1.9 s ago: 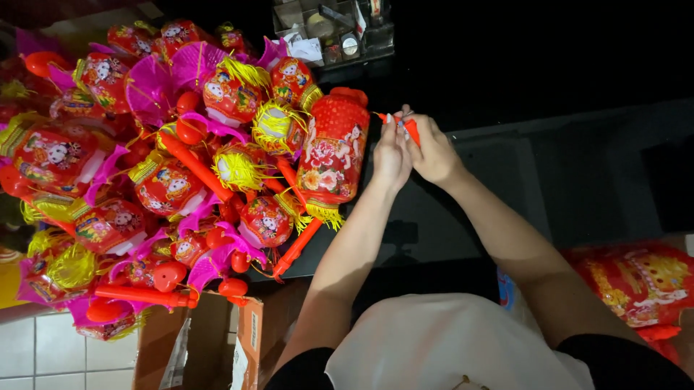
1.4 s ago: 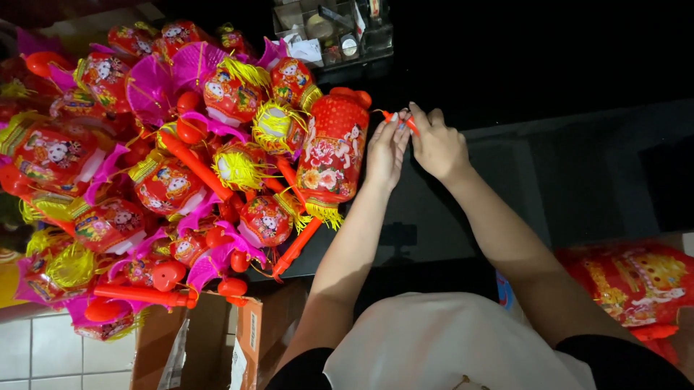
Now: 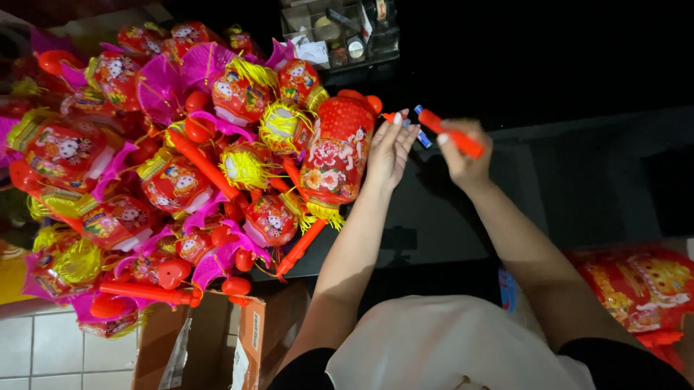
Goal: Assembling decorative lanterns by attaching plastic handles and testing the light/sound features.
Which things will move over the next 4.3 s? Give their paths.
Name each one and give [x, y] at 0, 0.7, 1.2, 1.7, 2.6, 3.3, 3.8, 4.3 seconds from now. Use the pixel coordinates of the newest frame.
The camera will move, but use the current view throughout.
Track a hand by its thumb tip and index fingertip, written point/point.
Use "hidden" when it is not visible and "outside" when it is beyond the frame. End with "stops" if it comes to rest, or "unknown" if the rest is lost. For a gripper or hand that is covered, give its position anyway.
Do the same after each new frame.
red plastic handle of the large lantern: [450, 133] [416, 149] [416, 144] [418, 139] [412, 135] [416, 142] [417, 144] [413, 138]
right hand: [442, 136]/[442, 124] [418, 153]/[416, 146] [421, 149]/[423, 147] [419, 146]/[426, 140] [422, 142]/[424, 168] [421, 145]/[419, 142] stops

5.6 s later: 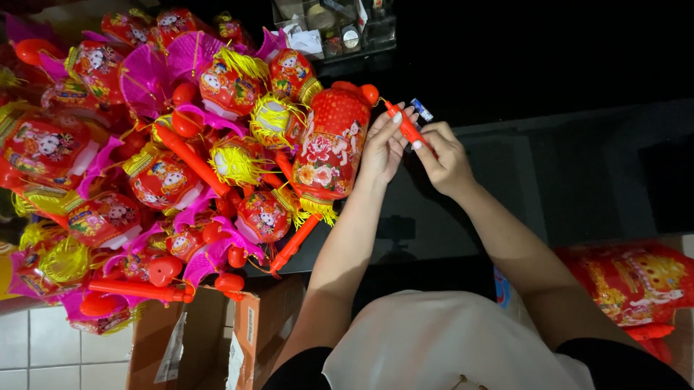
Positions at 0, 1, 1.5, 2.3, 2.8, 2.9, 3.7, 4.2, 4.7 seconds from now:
large cylindrical red lantern: [331, 144] [331, 144] [331, 144] [331, 144] [361, 147] [368, 158] [405, 221] [411, 238] [409, 206]
red plastic handle of the large lantern: [411, 132] [414, 131] [418, 140] [425, 130] [420, 151] [422, 150] [455, 207] [454, 212] [446, 179]
left hand: [400, 117]/[403, 105] [400, 116]/[403, 104] [401, 117]/[406, 104] [423, 158]/[398, 122] [385, 168]/[327, 116] [392, 173]/[342, 127] [383, 248]/[402, 240] [385, 284]/[394, 225] [382, 216]/[390, 188]
right hand: [415, 141]/[417, 145] [414, 145]/[423, 137] [425, 133]/[419, 156] [434, 133]/[426, 131] [421, 157]/[417, 151] [422, 157]/[415, 147] [457, 240]/[440, 209] [451, 229]/[443, 212] [445, 208]/[439, 190]

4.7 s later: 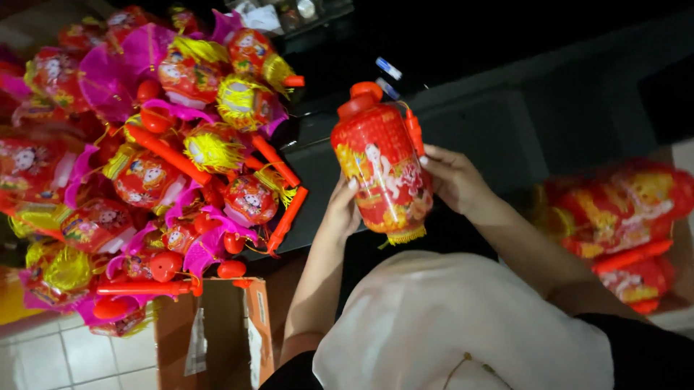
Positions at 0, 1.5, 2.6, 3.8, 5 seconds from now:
large cylindrical red lantern: [381, 165] [671, 193] [552, 218] stops
blue and white battery: [387, 88] hidden hidden [314, 74] [315, 68]
left hand: [356, 180]/[362, 152] [643, 234]/[670, 185] [323, 122]/[308, 106] unknown
right hand: [418, 161]/[410, 144] [654, 228]/[642, 211] [358, 94]/[375, 51] [335, 74]/[334, 53] [338, 73]/[336, 53]

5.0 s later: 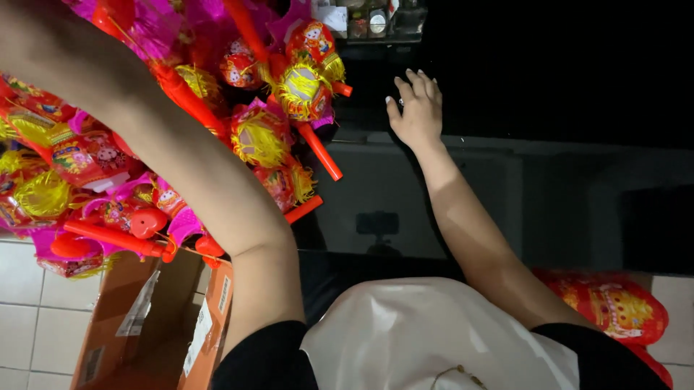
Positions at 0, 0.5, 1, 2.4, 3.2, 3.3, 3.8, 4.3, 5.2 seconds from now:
small red lantern with pink roof: hidden hidden [293, 63] [437, 88] [507, 81] [507, 80] [494, 79] [481, 80] [473, 76]
small red lantern with pink roof: hidden hidden hidden [343, 129] [343, 129] [359, 138] [171, 54] [187, 53] [211, 64]
blue and white battery: [401, 102] [413, 112] stops
right hand: [391, 98]/[397, 78] [382, 94]/[394, 76] [381, 153]/[423, 99] [500, 81]/[493, 54] [507, 75]/[496, 48] [509, 76]/[497, 49] [503, 78]/[491, 51] [501, 81]/[488, 52] [498, 81]/[482, 49]

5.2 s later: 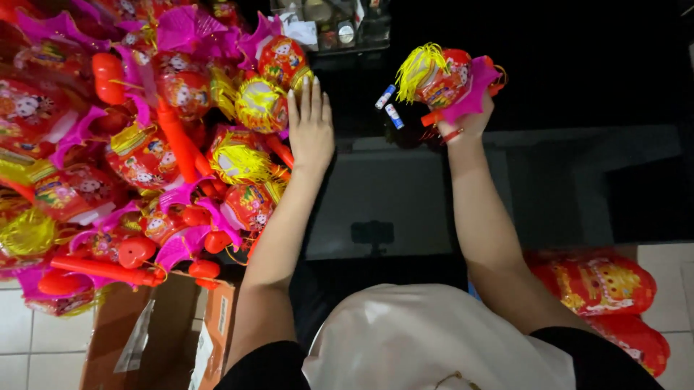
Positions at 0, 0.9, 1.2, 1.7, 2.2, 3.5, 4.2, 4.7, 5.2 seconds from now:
small red lantern with pink roof: [446, 79] [370, 161] [352, 141] [365, 146] [365, 149] [365, 143] [366, 146] [378, 137] [375, 133]
left hand: [330, 110]/[328, 92] [360, 143]/[377, 123] [334, 120]/[352, 110] [354, 128]/[367, 113] [355, 126]/[370, 118] [356, 119]/[370, 113] [358, 121]/[369, 120] [364, 132]/[373, 115] [365, 131]/[370, 110]
right hand: [470, 82]/[451, 54] [410, 114]/[401, 104] [433, 103]/[419, 89] [434, 104]/[402, 112] [426, 106]/[400, 105] [414, 120]/[399, 119] [414, 121]/[401, 116] [419, 114]/[404, 125] [408, 128]/[396, 120]

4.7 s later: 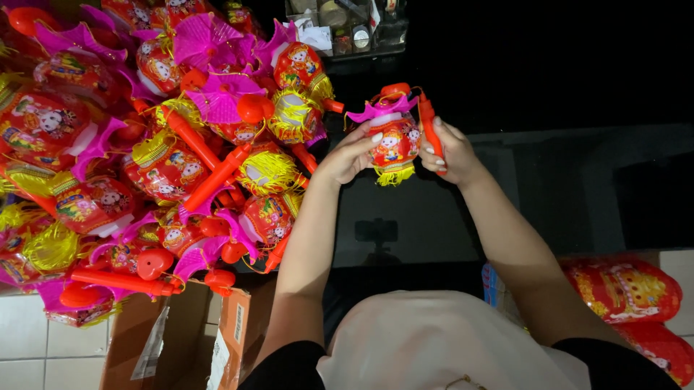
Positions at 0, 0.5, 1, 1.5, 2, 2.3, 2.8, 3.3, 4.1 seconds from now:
small red lantern with pink roof: [393, 142] [390, 138] [401, 147] [396, 188] [397, 199] [384, 206] [385, 171] [406, 141] [386, 150]
left hand: [380, 138]/[388, 119] [380, 137]/[384, 115] [399, 186]/[381, 122] [391, 210]/[402, 205] [389, 223]/[403, 224] [387, 229]/[386, 191] [351, 168]/[388, 159] [374, 147]/[383, 128] [378, 167]/[372, 125]
right hand: [435, 118]/[419, 129] [423, 132]/[411, 124] [432, 150]/[426, 130] [423, 208]/[424, 199] [435, 209]/[433, 201] [431, 210]/[432, 188] [443, 170]/[422, 173] [445, 154]/[431, 151] [444, 166]/[424, 159]

